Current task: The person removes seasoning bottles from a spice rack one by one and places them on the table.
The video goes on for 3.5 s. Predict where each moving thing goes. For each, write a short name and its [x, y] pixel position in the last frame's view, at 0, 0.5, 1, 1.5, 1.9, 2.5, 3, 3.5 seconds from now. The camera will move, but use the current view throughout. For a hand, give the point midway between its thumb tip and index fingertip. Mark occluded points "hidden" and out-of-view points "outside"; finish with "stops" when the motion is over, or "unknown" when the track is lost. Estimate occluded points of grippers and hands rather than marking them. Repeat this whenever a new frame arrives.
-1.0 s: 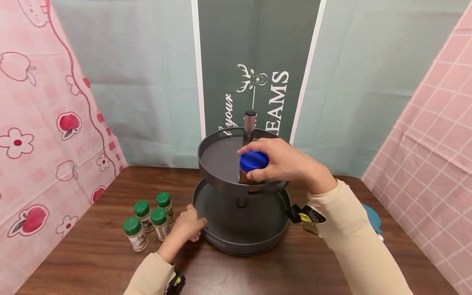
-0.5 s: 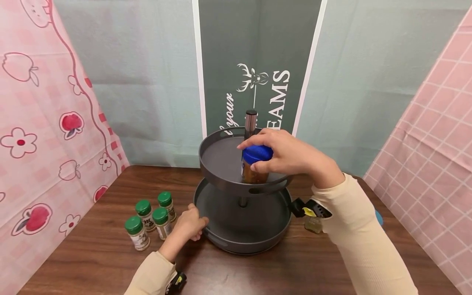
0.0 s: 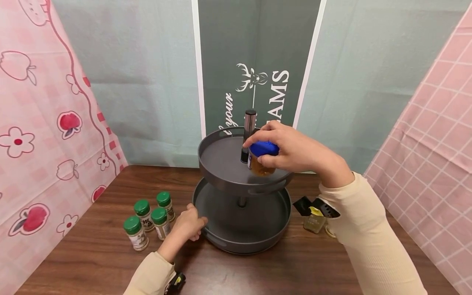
blue-lidded seasoning jar: [262, 159] [277, 157] [297, 160] [318, 170] [322, 190] [320, 211] [326, 233] hidden
right hand: [258, 153] [272, 151] [295, 155] [316, 170] [319, 188] [320, 210] [326, 233] unknown

